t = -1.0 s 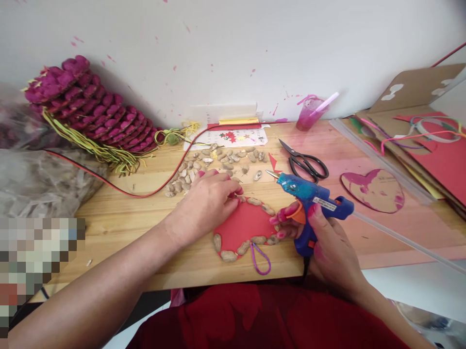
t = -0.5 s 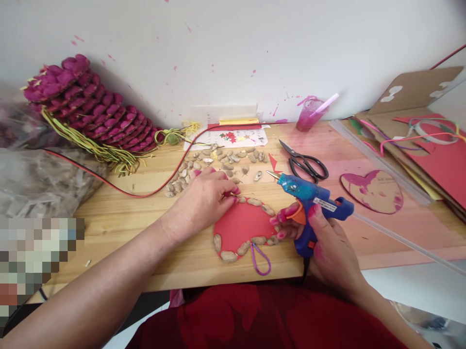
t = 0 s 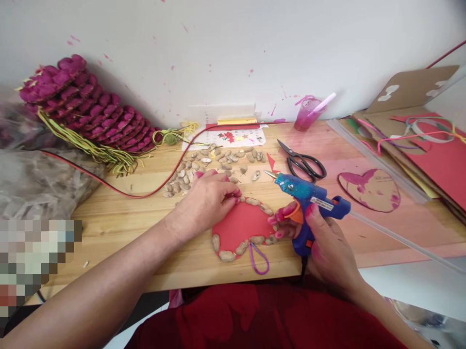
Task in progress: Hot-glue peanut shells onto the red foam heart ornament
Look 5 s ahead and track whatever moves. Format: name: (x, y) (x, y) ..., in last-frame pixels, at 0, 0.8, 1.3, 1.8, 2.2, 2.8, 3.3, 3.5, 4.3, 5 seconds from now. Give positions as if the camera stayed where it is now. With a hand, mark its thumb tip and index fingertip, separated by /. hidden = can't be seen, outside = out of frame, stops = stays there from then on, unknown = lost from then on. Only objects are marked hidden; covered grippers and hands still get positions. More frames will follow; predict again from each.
blue hot glue gun: (307, 198) (307, 199) (308, 201) (310, 209) (305, 225) stops
peanut shell: (241, 198) (241, 198) (237, 190) (230, 179) (230, 185) (232, 188) (232, 190) (233, 189) (233, 189) (231, 185)
left hand: (233, 196)/(237, 200) (235, 195)/(235, 199) (235, 195)/(234, 202) (231, 184)/(226, 185) (230, 190)/(224, 194) (229, 192)/(226, 194) (229, 195)/(228, 194) (230, 194)/(229, 193) (229, 193)/(229, 191) (229, 190)/(227, 187)
right hand: (306, 201)/(290, 211) (306, 203)/(289, 211) (304, 202)/(285, 211) (307, 217)/(282, 223) (289, 239)/(272, 242) (289, 242)/(272, 260) (291, 243)/(271, 265) (291, 239)/(272, 264) stops

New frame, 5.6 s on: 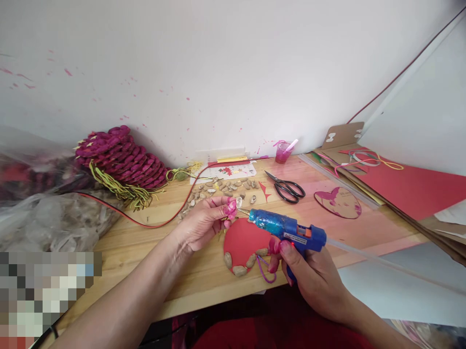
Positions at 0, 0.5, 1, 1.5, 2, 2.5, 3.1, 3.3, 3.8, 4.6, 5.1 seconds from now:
blue hot glue gun: (288, 230) (288, 230) (289, 229) (287, 226) (289, 204) (284, 206) stops
peanut shell: (239, 203) (239, 203) (239, 203) (238, 202) (242, 219) stops
left hand: (238, 206)/(235, 205) (239, 207)/(235, 205) (239, 206)/(235, 207) (238, 205)/(233, 205) (236, 218)/(239, 221) (237, 218)/(238, 222) (237, 218)/(238, 222) (237, 218)/(238, 222) (237, 218)/(238, 223) (238, 219)/(237, 225) (233, 217)/(240, 215)
right hand: (280, 242)/(277, 269) (281, 242)/(277, 267) (281, 240)/(280, 267) (280, 236)/(278, 259) (285, 204)/(276, 217) (279, 208)/(270, 222) stops

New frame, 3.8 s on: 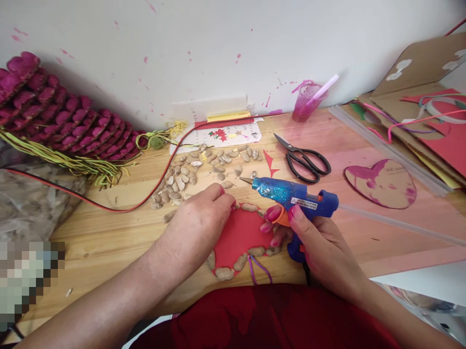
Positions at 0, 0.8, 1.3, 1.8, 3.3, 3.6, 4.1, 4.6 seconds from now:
left hand: (226, 205)/(228, 210) (228, 206)/(227, 212) (220, 203)/(231, 200) (225, 202)/(231, 202) (226, 203)/(227, 214) (223, 203)/(230, 210) (213, 217)/(234, 214) (227, 224)/(236, 209)

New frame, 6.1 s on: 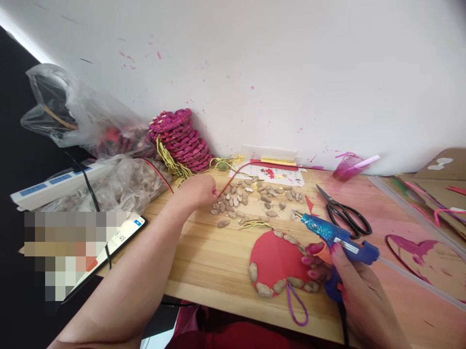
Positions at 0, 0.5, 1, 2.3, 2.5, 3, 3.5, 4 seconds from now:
left hand: (211, 197)/(210, 202) (215, 180)/(218, 180) (220, 189)/(225, 186) (215, 191)/(222, 189) (221, 192)/(230, 190) (219, 186)/(226, 186) (220, 187)/(227, 188) (237, 194)/(235, 195)

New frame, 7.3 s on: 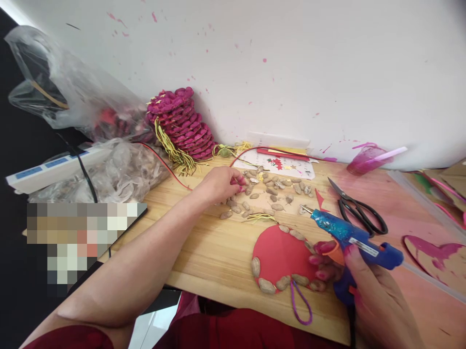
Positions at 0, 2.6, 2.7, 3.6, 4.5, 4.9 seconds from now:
left hand: (241, 189)/(243, 187) (231, 172)/(222, 184) (226, 172)/(221, 185) (220, 184)/(219, 188) (227, 187)/(225, 191) (229, 193)/(234, 194)

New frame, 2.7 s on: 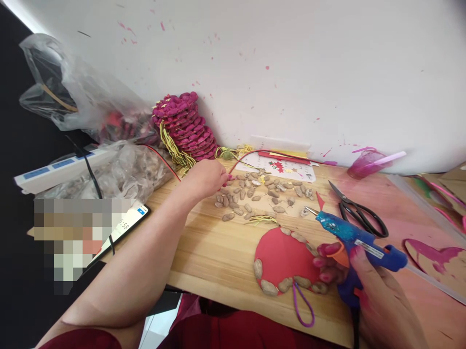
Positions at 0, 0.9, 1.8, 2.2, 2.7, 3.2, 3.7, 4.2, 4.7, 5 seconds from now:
left hand: (229, 174)/(223, 186) (223, 186)/(222, 190) (230, 189)/(228, 193) (231, 195)/(236, 196) (234, 197)/(235, 197) (234, 204)/(238, 207) (238, 204)/(234, 207) (237, 208)/(237, 208) (236, 207)/(235, 207) (237, 201)/(235, 205)

